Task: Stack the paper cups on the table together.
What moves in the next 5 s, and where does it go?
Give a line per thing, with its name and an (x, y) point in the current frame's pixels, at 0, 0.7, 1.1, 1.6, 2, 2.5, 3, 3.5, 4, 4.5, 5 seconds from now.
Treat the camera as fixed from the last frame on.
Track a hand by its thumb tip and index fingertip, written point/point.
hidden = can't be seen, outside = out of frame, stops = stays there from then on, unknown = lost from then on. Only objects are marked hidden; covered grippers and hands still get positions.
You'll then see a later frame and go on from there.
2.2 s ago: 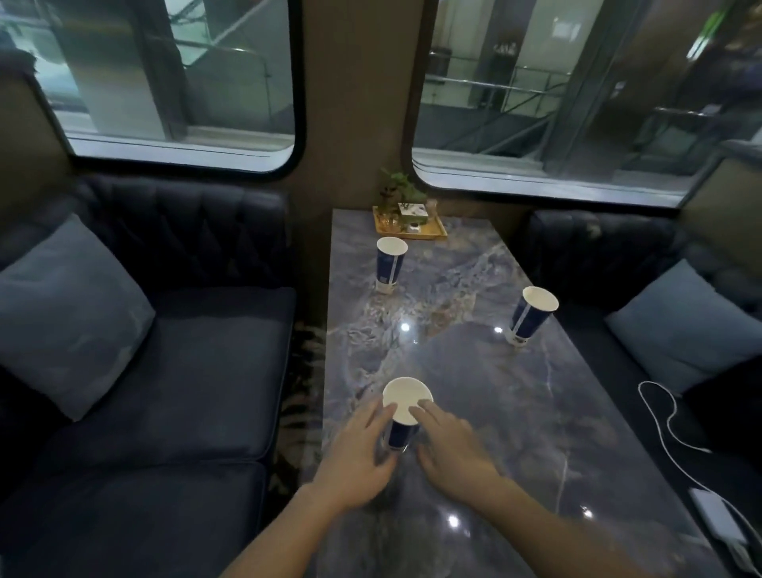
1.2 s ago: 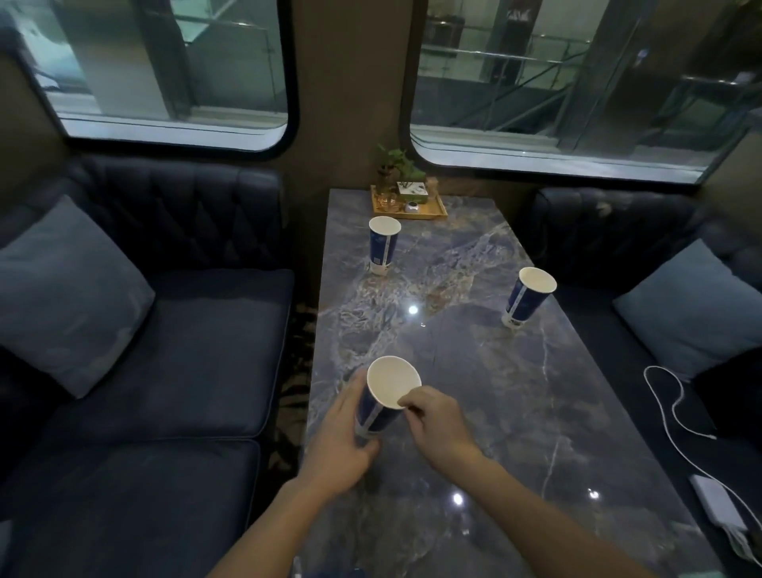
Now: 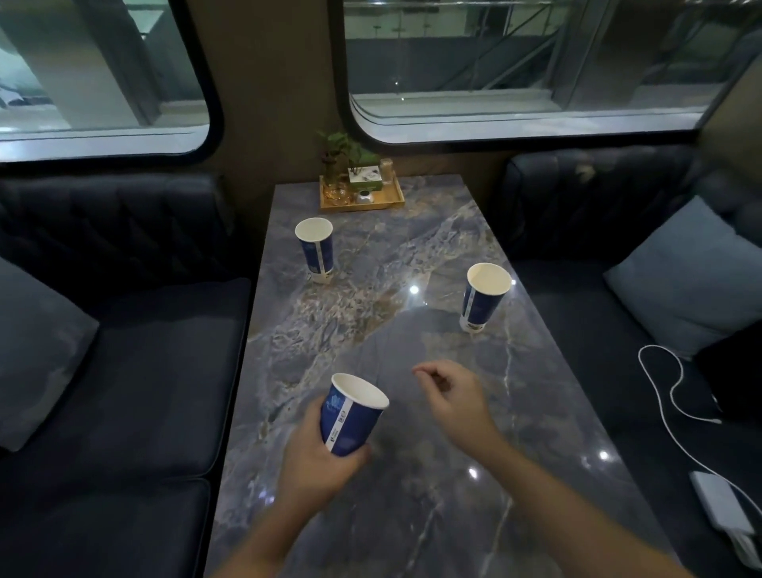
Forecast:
blue paper cup: (349, 420) (352, 408) (351, 409) (337, 424) (307, 453) (280, 464) (263, 456) (266, 424) (268, 388) (271, 380) (271, 396)
blue paper cup: (483, 297) (481, 293) (472, 297) (429, 301) (351, 358) (280, 435) (262, 427) (268, 397) (273, 366) (276, 359) (277, 372)
blue paper cup: (317, 248) (317, 248) (317, 248) (317, 248) (317, 248) (317, 248) (317, 248) (317, 248) (317, 248) (323, 251) (334, 255)
left hand: (366, 455)/(344, 414) (373, 432)/(348, 391) (373, 433)/(345, 391) (362, 453)/(334, 412) (325, 493)/(298, 443) (293, 518)/(264, 461) (276, 503)/(243, 446) (275, 455)/(251, 418) (276, 404)/(255, 373) (280, 391)/(257, 357) (280, 411)/(256, 373)
right hand: (421, 374)/(414, 374) (487, 297)/(485, 294) (488, 290)/(484, 293) (455, 293)/(451, 295) (388, 336)/(381, 339) (292, 461)/(310, 477) (265, 449)/(277, 469) (281, 393)/(268, 394) (318, 293)/(313, 279) (320, 259)/(321, 256) (330, 265)/(330, 268)

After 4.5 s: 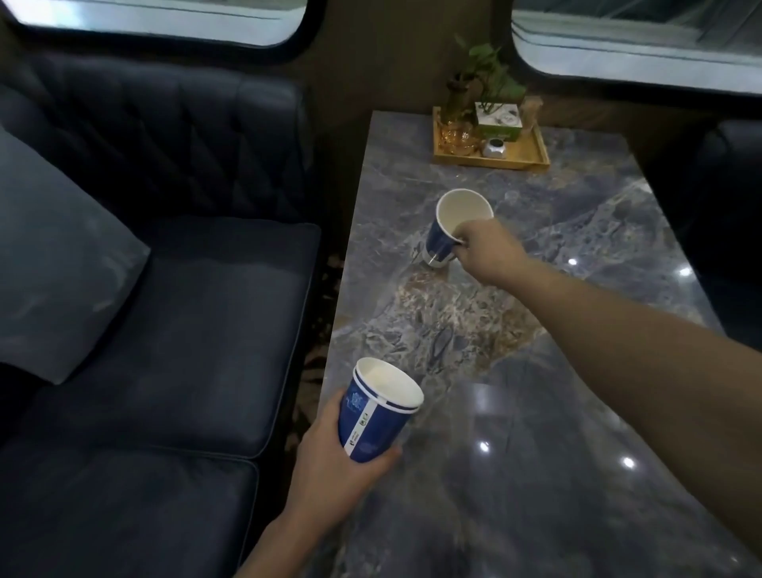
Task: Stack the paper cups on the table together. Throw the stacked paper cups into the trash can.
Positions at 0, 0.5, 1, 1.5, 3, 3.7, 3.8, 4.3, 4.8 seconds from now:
blue paper cup: (374, 417) (378, 454) outside outside outside outside outside hidden hidden
blue paper cup: (386, 390) (392, 425) (379, 566) outside hidden hidden hidden hidden hidden
blue paper cup: (452, 228) (487, 245) (522, 326) outside outside outside hidden hidden hidden
left hand: (398, 456)/(370, 397) (408, 508)/(370, 426) outside outside outside unknown
right hand: (458, 245)/(456, 239) (494, 269)/(488, 271) (544, 389)/(544, 394) outside unknown

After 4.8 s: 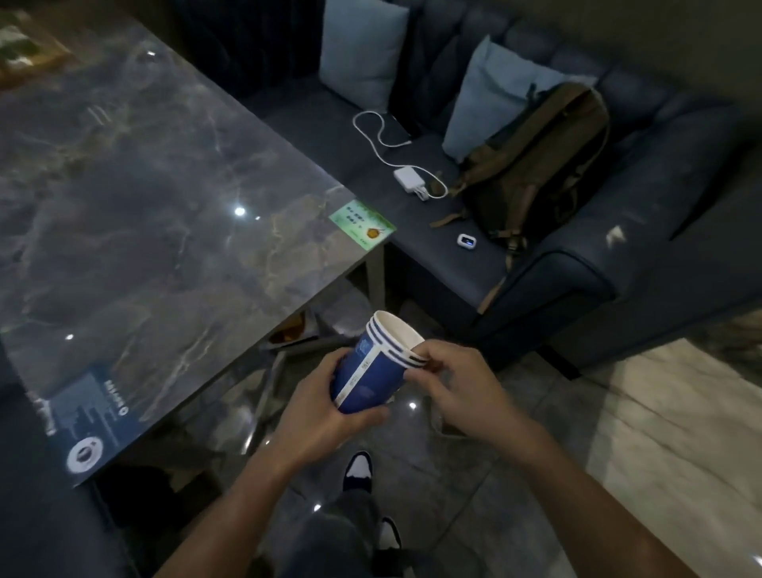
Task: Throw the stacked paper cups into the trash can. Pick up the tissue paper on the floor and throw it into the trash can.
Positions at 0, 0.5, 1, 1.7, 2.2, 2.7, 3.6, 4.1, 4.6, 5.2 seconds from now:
blue paper cup: (369, 372) (458, 390) (486, 397) (471, 408) (465, 412) (461, 403) stops
long crumpled white tissue: (381, 401) (381, 401) (381, 401) (381, 401) (381, 401) (381, 401) (381, 401) (381, 401) (376, 401) (358, 412)
left hand: (389, 415)/(363, 353) (425, 398)/(420, 388) (464, 390)/(471, 382) (452, 403)/(455, 399) (452, 406)/(454, 406) (428, 414)/(431, 413) (330, 432)/(332, 439) (339, 436)/(336, 426) (336, 428)/(340, 430) (353, 414)/(362, 415)
right hand: (405, 369)/(404, 365) (514, 370)/(509, 371) (548, 380)/(537, 372) (505, 395)/(496, 390) (495, 402)/(489, 398) (485, 409)/(477, 410) (386, 412)/(385, 412) (378, 415)/(378, 410) (378, 417)/(377, 414) (370, 433)/(360, 422)

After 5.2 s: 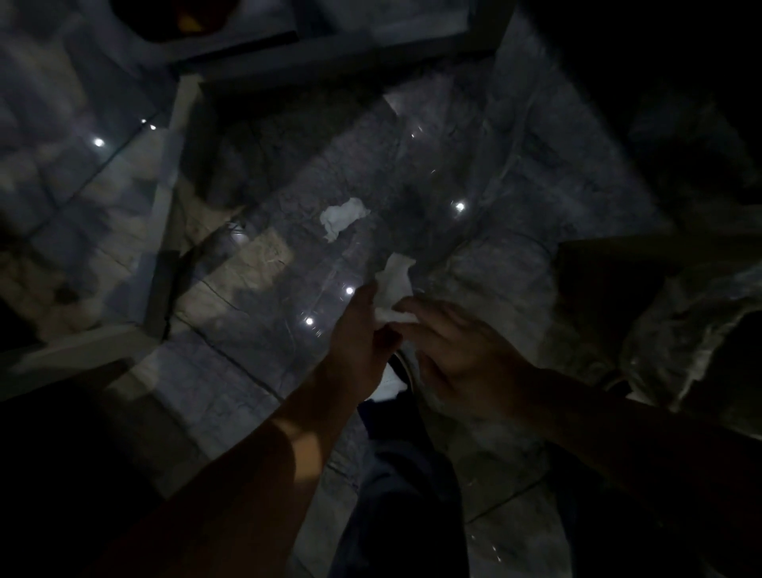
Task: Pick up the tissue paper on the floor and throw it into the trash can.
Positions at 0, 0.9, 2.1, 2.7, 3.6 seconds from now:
long crumpled white tissue: (393, 290) (348, 299) (375, 346) (566, 384) outside
crumpled white tissue: (343, 217) (343, 217) (420, 249) (661, 363) outside
left hand: (377, 288)/(403, 291) (337, 292)/(359, 291) (339, 296)/(369, 318) (543, 308)/(607, 355) outside
right hand: (421, 356)/(396, 319) (404, 358)/(362, 326) (457, 302)/(428, 252) (699, 385)/(661, 371) outside

